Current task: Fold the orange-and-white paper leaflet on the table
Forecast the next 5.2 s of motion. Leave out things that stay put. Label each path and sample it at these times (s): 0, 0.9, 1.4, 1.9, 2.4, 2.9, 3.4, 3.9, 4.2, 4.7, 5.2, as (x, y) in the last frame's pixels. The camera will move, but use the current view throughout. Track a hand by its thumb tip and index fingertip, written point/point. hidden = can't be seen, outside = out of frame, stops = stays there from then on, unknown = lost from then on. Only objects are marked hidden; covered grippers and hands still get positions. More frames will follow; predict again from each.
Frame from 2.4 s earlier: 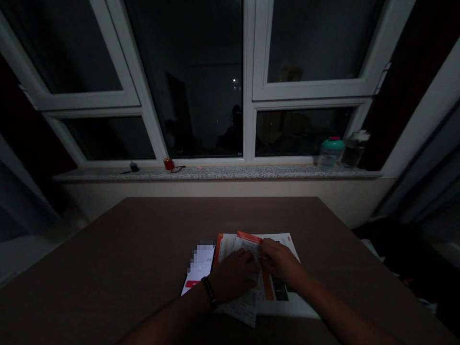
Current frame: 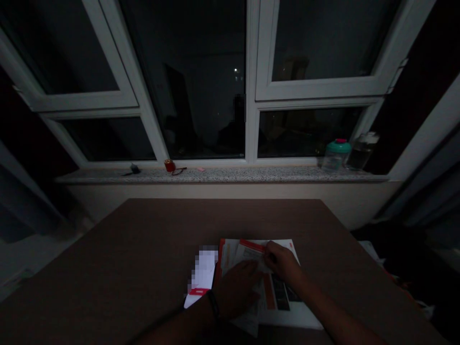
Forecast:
orange-and-white paper leaflet: (247, 286) (246, 284) (246, 289) (248, 294) (248, 294) (247, 300) (247, 298) (247, 299) (253, 296) (261, 293) (248, 294)
left hand: (257, 299)/(266, 277) (260, 297)/(267, 275) (261, 302)/(269, 276) (263, 306)/(268, 279) (264, 305)/(269, 278) (265, 305)/(267, 287) (265, 298)/(269, 279) (265, 297)/(269, 278) (264, 294)/(264, 265) (266, 300)/(265, 268) (259, 295)/(262, 274)
right hand: (268, 256)/(267, 260) (269, 256)/(270, 259) (268, 266)/(268, 268) (268, 255)/(270, 258) (269, 255)/(270, 257) (271, 256)/(272, 258) (269, 263)/(271, 267) (270, 252)/(272, 256) (268, 271)/(269, 270) (269, 265)/(270, 265) (268, 267)/(273, 270)

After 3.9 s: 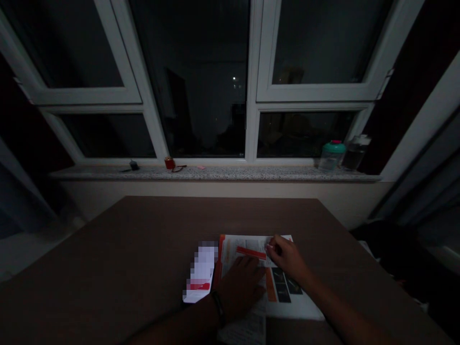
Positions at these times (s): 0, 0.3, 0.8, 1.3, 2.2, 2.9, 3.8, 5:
orange-and-white paper leaflet: (248, 294) (253, 291) (262, 288) (248, 290) (248, 288) (249, 290) (249, 288) (248, 293)
left hand: (266, 292)/(270, 273) (265, 289)/(265, 260) (266, 295)/(266, 264) (260, 290)/(262, 269) (262, 289)/(263, 269) (261, 289)/(263, 269) (263, 290)/(264, 265) (261, 285)/(264, 270)
right hand: (270, 247)/(272, 251) (268, 266)/(269, 265) (269, 260)/(270, 260) (268, 262)/(273, 265) (271, 253)/(275, 256) (272, 248)/(276, 252) (268, 261)/(272, 267) (272, 248)/(274, 252)

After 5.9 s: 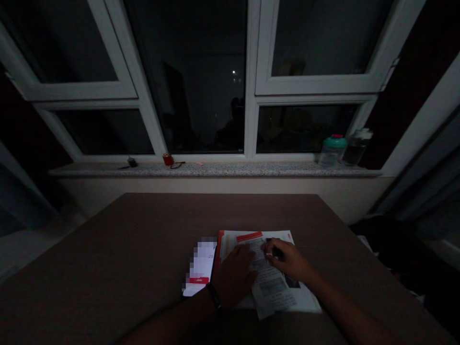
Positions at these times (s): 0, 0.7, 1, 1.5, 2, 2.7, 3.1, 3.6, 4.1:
orange-and-white paper leaflet: (262, 273) (260, 272) (259, 273) (257, 272) (255, 275) (253, 271) (256, 273) stops
left hand: (254, 274)/(257, 256) (245, 275)/(247, 251) (248, 275)/(248, 250) (243, 272)/(249, 252) (240, 271)/(243, 248) (244, 272)/(244, 247) (245, 277)/(244, 251) stops
right hand: (270, 258)/(270, 257) (267, 262)/(265, 261) (266, 256)/(265, 256) (266, 264)/(265, 263) (264, 265)/(262, 266) (260, 255)/(262, 256) (268, 249)/(271, 252) stops

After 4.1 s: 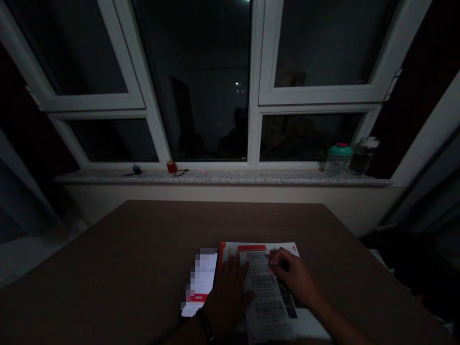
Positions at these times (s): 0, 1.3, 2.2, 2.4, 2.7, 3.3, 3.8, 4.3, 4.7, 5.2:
orange-and-white paper leaflet: (262, 290) (256, 285) (265, 290) (263, 292) (260, 289) (266, 299) (265, 288) (256, 281) stops
left hand: (249, 294)/(249, 265) (241, 280)/(249, 262) (256, 289)/(252, 253) (255, 288)/(249, 251) (253, 280)/(242, 244) (259, 295)/(259, 257) (253, 290)/(252, 254) (237, 282)/(246, 258) (259, 313)/(265, 279) (258, 310)/(263, 275)
right hand: (272, 263)/(274, 266) (277, 268)/(274, 267) (270, 270)/(264, 262) (270, 273)/(263, 261) (274, 266)/(266, 259) (266, 277)/(266, 266) (281, 269)/(275, 257) (287, 264)/(281, 258) (284, 257)/(281, 249) (281, 257)/(279, 243)

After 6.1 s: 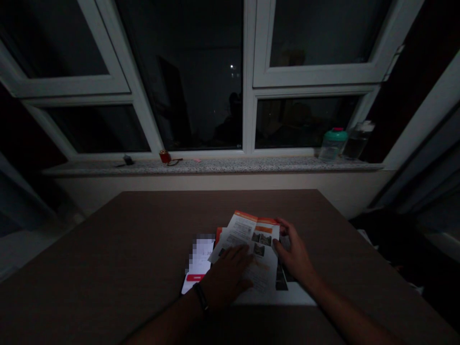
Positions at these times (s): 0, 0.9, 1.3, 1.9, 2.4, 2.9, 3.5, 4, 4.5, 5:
left hand: (250, 283)/(256, 258) (251, 286)/(258, 259) (250, 275)/(257, 254) (244, 261)/(250, 242) (243, 260)/(247, 261) (237, 256)/(244, 244) (233, 244)/(237, 248) (237, 252)/(241, 252) (254, 281)/(251, 257) (246, 265)/(253, 257)
right hand: (276, 239)/(277, 220) (274, 240)/(271, 231) (272, 242)/(261, 239) (273, 261)/(261, 264) (265, 250)/(261, 245) (266, 243)/(263, 242) (269, 247)/(267, 249) (263, 257)/(263, 259) (259, 260)/(257, 262) (255, 264)/(248, 262)

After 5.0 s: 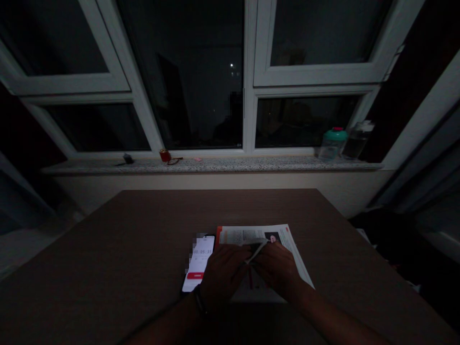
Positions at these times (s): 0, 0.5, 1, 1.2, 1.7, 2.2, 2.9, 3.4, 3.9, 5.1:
orange-and-white paper leaflet: (255, 255) (255, 255) (256, 267) (256, 270) (257, 271) (256, 265) stops
left hand: (246, 263)/(253, 256) (246, 265)/(254, 262) (245, 256)/(247, 253) (245, 255)/(248, 254) (246, 253)/(249, 250) (241, 250)/(243, 248) (238, 256)/(239, 257) (239, 254)/(239, 257) (238, 254)/(238, 255) (235, 257)/(238, 258)
right hand: (255, 263)/(249, 261) (257, 271)/(251, 265) (266, 247)/(266, 250) (263, 244)/(263, 248) (264, 241)/(266, 248) (261, 240)/(262, 245) (260, 243)/(259, 248) (259, 244)/(258, 247) (256, 244)/(256, 245) (255, 264)/(253, 244)

